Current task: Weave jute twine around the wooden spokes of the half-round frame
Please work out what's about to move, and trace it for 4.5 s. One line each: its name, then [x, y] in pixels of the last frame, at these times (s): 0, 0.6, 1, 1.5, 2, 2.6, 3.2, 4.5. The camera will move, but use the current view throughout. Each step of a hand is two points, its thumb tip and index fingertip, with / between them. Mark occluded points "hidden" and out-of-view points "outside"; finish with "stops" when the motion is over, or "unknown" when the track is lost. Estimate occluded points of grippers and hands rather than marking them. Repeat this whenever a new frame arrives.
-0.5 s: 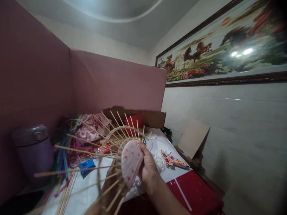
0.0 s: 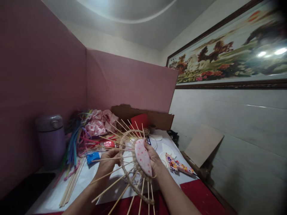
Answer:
half-round spoked frame with pink dotted base: [137, 160] [136, 164] [135, 166] [135, 166] [134, 165] [137, 163] [142, 163] [143, 160]
jute twine: [129, 172] [126, 173] [121, 172] [122, 174] [122, 172] [122, 173] [122, 174] [127, 175]
left hand: [125, 153]/[124, 154] [121, 149]/[121, 149] [120, 146]/[120, 144] [116, 149]/[120, 144] [119, 149]/[120, 146] [118, 151]/[122, 149] [117, 151]/[120, 152] [126, 151]/[128, 156]
right hand: [142, 140]/[138, 144] [141, 144]/[141, 144] [140, 145]/[140, 146] unknown

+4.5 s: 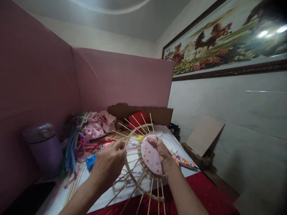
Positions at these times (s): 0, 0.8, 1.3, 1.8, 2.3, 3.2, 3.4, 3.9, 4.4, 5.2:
half-round spoked frame with pink dotted base: [142, 160] [141, 161] [141, 161] [144, 160] [146, 159] [142, 163] [141, 163] [139, 164] stops
jute twine: [126, 178] [122, 180] [124, 179] [122, 178] [117, 175] [131, 174] [130, 173] [124, 174] [116, 175] [113, 178]
left hand: [123, 154]/[125, 159] [122, 156]/[124, 161] [119, 160]/[119, 165] [113, 164]/[115, 163] [94, 160]/[103, 158] [125, 169]/[124, 182] [125, 164]/[123, 172] unknown

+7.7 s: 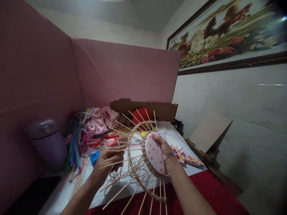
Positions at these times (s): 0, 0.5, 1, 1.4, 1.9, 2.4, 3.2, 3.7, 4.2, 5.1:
half-round spoked frame with pink dotted base: [146, 157] [147, 157] [149, 154] [149, 153] [148, 153] [147, 154] [152, 152] [151, 153] [150, 152] [151, 151]
jute twine: [123, 174] [122, 174] [123, 170] [127, 170] [131, 169] [131, 171] stops
left hand: [125, 153]/[126, 145] [120, 154]/[125, 150] [120, 153]/[122, 150] [118, 153]/[116, 149] [123, 159]/[126, 159] [125, 163]/[129, 162] [114, 154]/[123, 153] unknown
right hand: [153, 136]/[152, 137] [152, 137]/[151, 137] [155, 135]/[155, 135] [156, 134]/[156, 135] [155, 135]/[156, 134] [154, 136]/[155, 136] [158, 135]/[157, 135] [156, 135]/[154, 135] [157, 135]/[155, 135] [158, 133]/[159, 133]

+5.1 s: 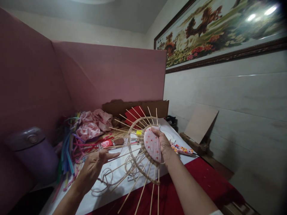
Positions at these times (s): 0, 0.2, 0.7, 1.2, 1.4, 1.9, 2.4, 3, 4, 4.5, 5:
half-round spoked frame with pink dotted base: [145, 148] [145, 147] [146, 145] [146, 144] [145, 144] [143, 146] [145, 145] hidden [148, 143] stops
jute twine: [126, 170] [126, 170] [127, 169] [129, 167] [129, 167] [132, 167] [132, 167] stops
left hand: [105, 151]/[117, 154] [106, 150]/[117, 153] [101, 144]/[119, 154] [117, 156]/[116, 153] [116, 156]/[115, 152] [124, 164]/[128, 160] [124, 164]/[128, 157] [117, 159]/[120, 155] [110, 160]/[135, 166] [103, 158]/[129, 159] [127, 167]/[127, 158]

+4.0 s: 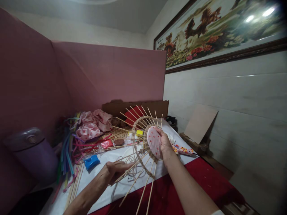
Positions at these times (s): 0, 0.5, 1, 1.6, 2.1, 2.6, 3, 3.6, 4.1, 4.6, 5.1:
left hand: [110, 160]/[136, 167] [103, 158]/[130, 159] [128, 167]/[127, 158] [121, 162]/[123, 161] [127, 167]/[132, 166] [128, 168]/[133, 169] [127, 167]/[131, 169] [127, 168]/[132, 169] [127, 167]/[133, 166] [126, 169]/[132, 168] [121, 163]/[123, 163]
right hand: [155, 128]/[154, 129] [157, 127]/[158, 128] [158, 127]/[160, 126] [158, 127]/[161, 126] [157, 128]/[159, 128] [155, 129]/[157, 128] [154, 129]/[156, 129] [154, 129]/[156, 128] [155, 129]/[156, 128] [155, 129]/[157, 128] [162, 127]/[161, 127]

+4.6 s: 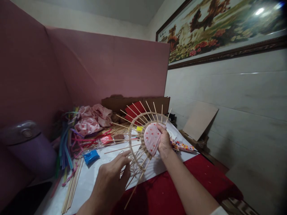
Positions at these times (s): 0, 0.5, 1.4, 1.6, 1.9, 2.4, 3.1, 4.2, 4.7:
half-round spoked frame with pink dotted base: [145, 139] [153, 136] [150, 138] [149, 139] [148, 139] [145, 141] [142, 145] [145, 141] [146, 139]
jute twine: [134, 164] [130, 163] [131, 159] [131, 159] [130, 159] [135, 160] [133, 163] [135, 165] [134, 167]
left hand: [126, 165]/[132, 164] [121, 159]/[123, 159] [136, 180]/[140, 166] [137, 180]/[141, 170] [140, 175]/[142, 178] [137, 168]/[140, 170] [129, 156]/[127, 158] [134, 162]/[134, 155] [135, 160]/[137, 161]
right hand: [156, 126]/[158, 124] [163, 124]/[161, 123] [159, 125]/[158, 124] [158, 125]/[158, 125] [157, 125]/[157, 125] [155, 127]/[155, 126] [151, 128]/[151, 128] [155, 127]/[154, 127] [157, 127]/[155, 126]

